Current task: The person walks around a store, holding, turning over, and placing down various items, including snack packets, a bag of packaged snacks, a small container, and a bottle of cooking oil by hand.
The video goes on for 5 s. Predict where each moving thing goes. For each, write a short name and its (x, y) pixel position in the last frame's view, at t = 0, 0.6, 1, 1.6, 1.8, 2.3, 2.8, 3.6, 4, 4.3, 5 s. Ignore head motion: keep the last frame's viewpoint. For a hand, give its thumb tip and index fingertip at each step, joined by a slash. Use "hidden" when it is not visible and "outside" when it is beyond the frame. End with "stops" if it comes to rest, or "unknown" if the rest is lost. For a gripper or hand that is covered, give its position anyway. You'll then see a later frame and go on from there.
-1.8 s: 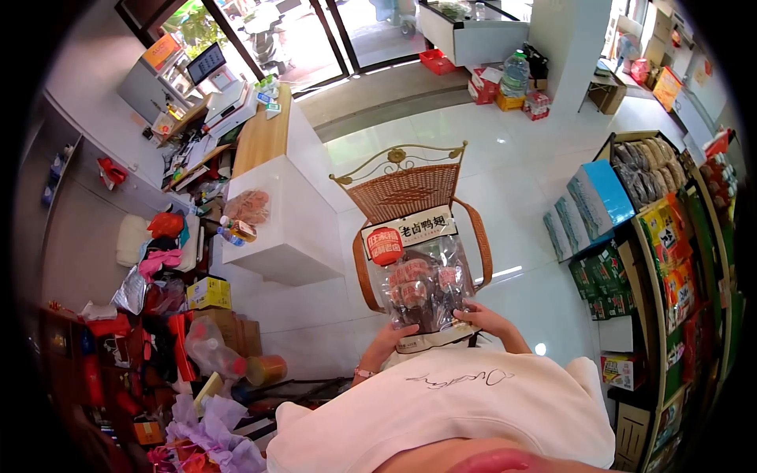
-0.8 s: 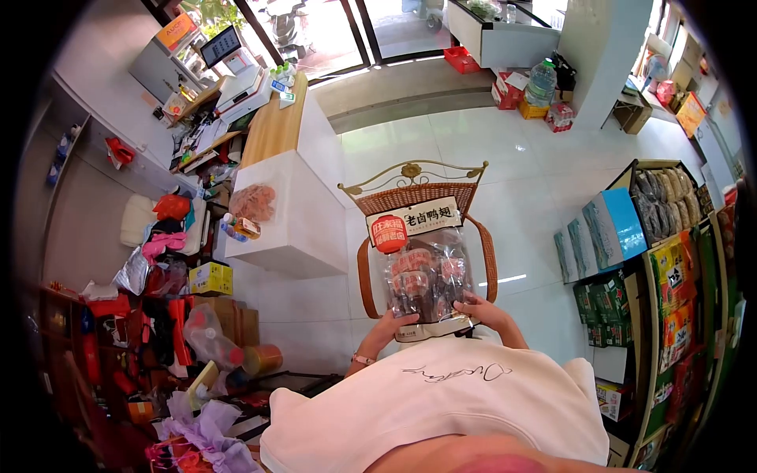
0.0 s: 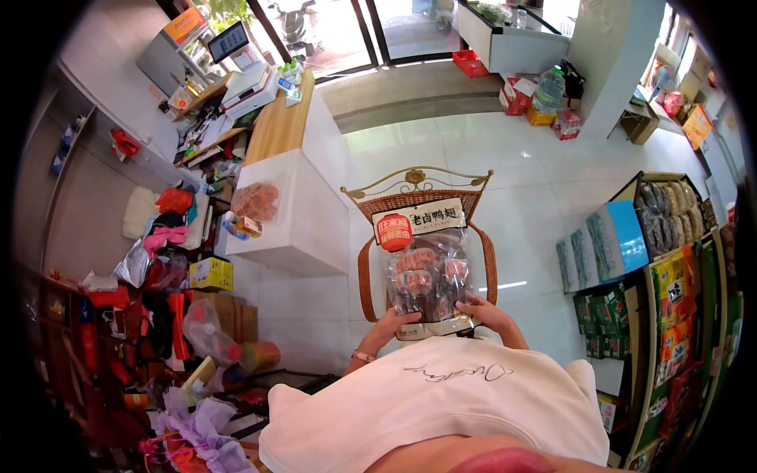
clear duck wing snack packet with red circle at top left: (426, 270) (440, 270) (440, 270) (444, 306) (443, 302) (439, 277) stops
left hand: (417, 315)/(420, 306) (432, 314)/(435, 304) (432, 314)/(436, 306) (433, 332)/(435, 329) (435, 327)/(435, 325) (432, 297)/(422, 294) (431, 325)/(430, 322) (461, 451)/(462, 448) outside/(495, 472) outside outside
right hand: (459, 304)/(462, 298) (470, 307)/(470, 302) (469, 308)/(468, 301) (459, 330)/(458, 330) (458, 321)/(459, 322) (457, 296)/(461, 289) (469, 303)/(471, 303) (446, 363)/(444, 361) (416, 410)/(417, 406) (404, 457)/(405, 452) outside

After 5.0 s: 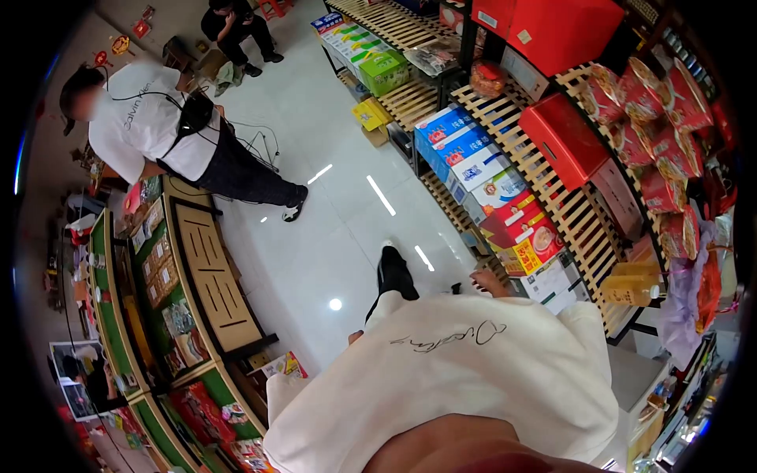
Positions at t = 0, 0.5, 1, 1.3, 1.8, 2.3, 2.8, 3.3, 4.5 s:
clear duck wing snack packet with red circle at top right: (433, 56) (433, 56) (433, 56) (433, 56) (436, 44) (405, 48) (404, 80) (383, 191) (526, 356)
left hand: (367, 329)/(367, 329) (331, 200)/(336, 202) (363, 137)/(365, 137) (371, 110)/(370, 112) (386, 65)/(387, 71) (397, 44)/(400, 58) (404, 70)/(410, 90) (375, 163)/(384, 177) (533, 327)/(534, 336)
right hand: (471, 274)/(471, 277) (401, 166)/(399, 169) (412, 117)/(409, 121) (425, 74)/(414, 78) (422, 53)/(412, 55) (374, 41)/(366, 45) (334, 96)/(336, 102) (314, 172)/(334, 198) (488, 342)/(484, 350)

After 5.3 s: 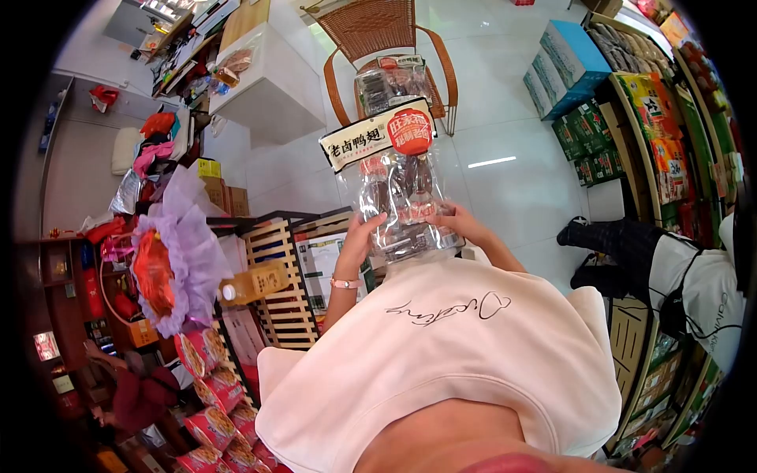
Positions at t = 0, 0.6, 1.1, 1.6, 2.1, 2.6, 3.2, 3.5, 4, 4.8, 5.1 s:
clear duck wing snack packet with red circle at top right: (394, 181) (395, 129) (385, 94) (387, 89) stops
left hand: (384, 215)/(381, 206) (384, 127)/(384, 120) (376, 85)/(376, 85) (373, 82)/(371, 86) (369, 76)/(368, 81) (361, 93)/(364, 97) (391, 86)/(394, 91) (410, 85)/(409, 88) (497, 250)/(496, 249) (546, 238)/(544, 237) (534, 287)/(532, 286)
right hand: (431, 219)/(427, 205) (423, 136)/(420, 135) (399, 89)/(400, 93) (398, 81)/(409, 79) (408, 81)/(411, 84) (440, 75)/(444, 79) (466, 74)/(468, 78) (419, 73)/(422, 75) (404, 120)/(405, 123) (437, 226)/(438, 229) (438, 280)/(442, 282)

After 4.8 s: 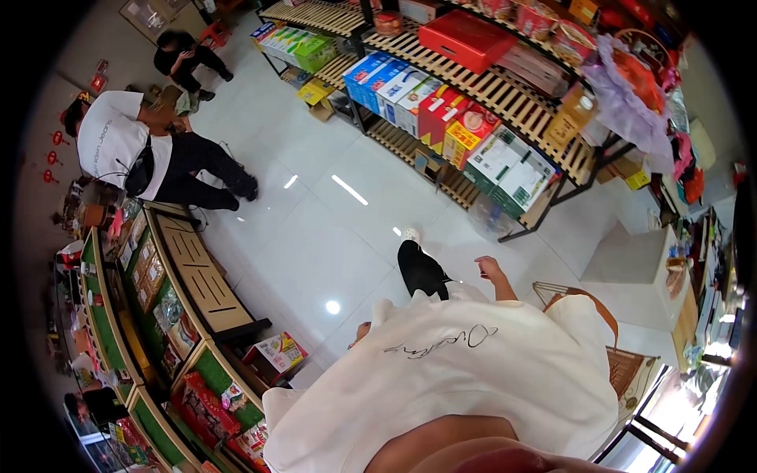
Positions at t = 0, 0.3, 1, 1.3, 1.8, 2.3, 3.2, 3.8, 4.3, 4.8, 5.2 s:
small round clear container with red flower label: (389, 21) (389, 21) (389, 21) (389, 21) (389, 21) (389, 21) (387, 25) (376, 29) (338, 61) (338, 99) (323, 119)
left hand: (374, 321)/(374, 321) (356, 274)/(357, 274) (320, 221)/(321, 222) (295, 166)/(298, 168) (293, 122)/(298, 125) (304, 77)/(309, 80) (368, 22)/(373, 27) (364, 23)/(367, 27) (334, 49)/(342, 53) (337, 75)/(349, 86) (319, 95)/(337, 110)
right hand: (479, 264)/(475, 262) (447, 222)/(442, 223) (428, 177)/(425, 180) (401, 142)/(401, 145) (359, 104)/(355, 103) (375, 61)/(374, 61) (397, 21)/(405, 22) (376, 27)/(385, 34) (330, 58)/(341, 66) (320, 112)/(332, 109) (304, 133)/(323, 129)

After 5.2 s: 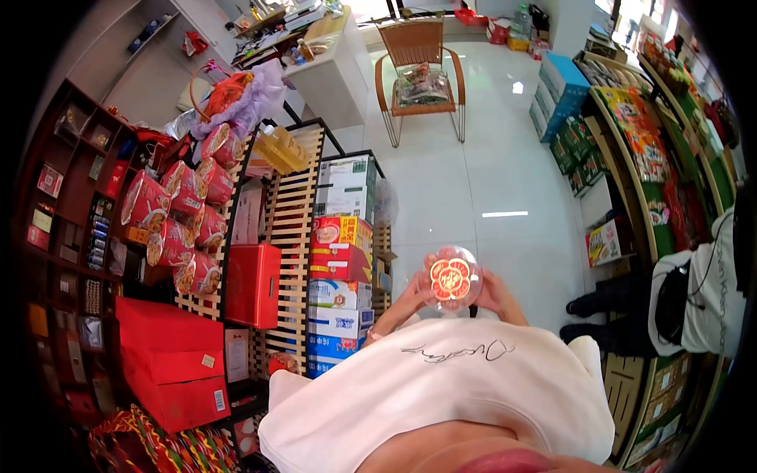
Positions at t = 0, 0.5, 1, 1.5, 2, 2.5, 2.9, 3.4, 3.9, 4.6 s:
small round clear container with red flower label: (451, 278) (418, 289) (338, 346) (292, 386) (273, 369) (260, 374) stops
left hand: (434, 290)/(432, 272) (404, 300)/(401, 283) (327, 370)/(328, 359) (293, 404)/(298, 395) (275, 381)/(278, 378) (267, 383)/(268, 378) (360, 397)/(362, 395) (369, 403)/(371, 404) (361, 333)/(366, 336) (365, 221)/(367, 221)
right hand: (481, 268)/(460, 267) (444, 272)/(423, 277) (342, 322)/(339, 326) (296, 379)/(294, 370) (270, 360)/(269, 353) (255, 364)/(254, 356) (339, 339)/(345, 338) (388, 328)/(390, 328) (478, 276)/(476, 277) (477, 251)/(475, 252)

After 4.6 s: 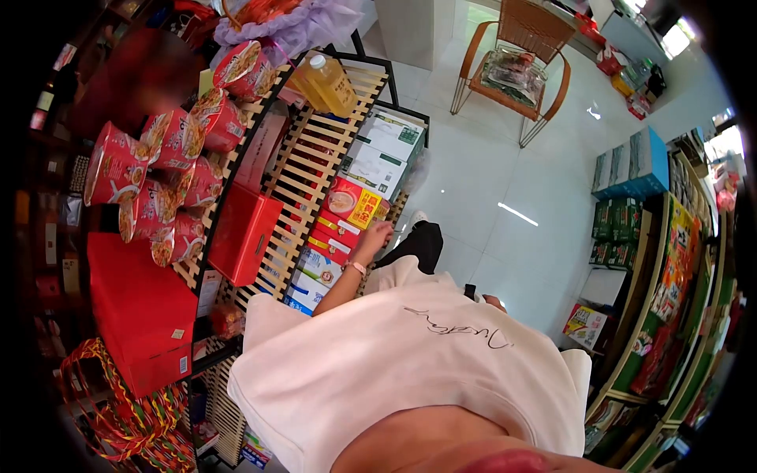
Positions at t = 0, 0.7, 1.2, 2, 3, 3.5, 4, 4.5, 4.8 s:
bottle of yellow oil with white cap: (330, 84) (330, 84) (335, 89) (397, 149) (459, 302) (396, 361) (358, 424) (341, 467) outside
left hand: (389, 227)/(392, 225) (332, 80)/(319, 79) (340, 70)/(315, 76) (417, 115)/(398, 134) (486, 313)/(471, 311) (406, 380)/(398, 380) (360, 448)/(357, 444) outside outside
right hand: (481, 297)/(479, 295) (379, 87)/(375, 84) (343, 75)/(329, 65) (374, 118)/(361, 131) (426, 335)/(459, 350) (352, 390)/(380, 403) (318, 452)/(343, 460) outside outside

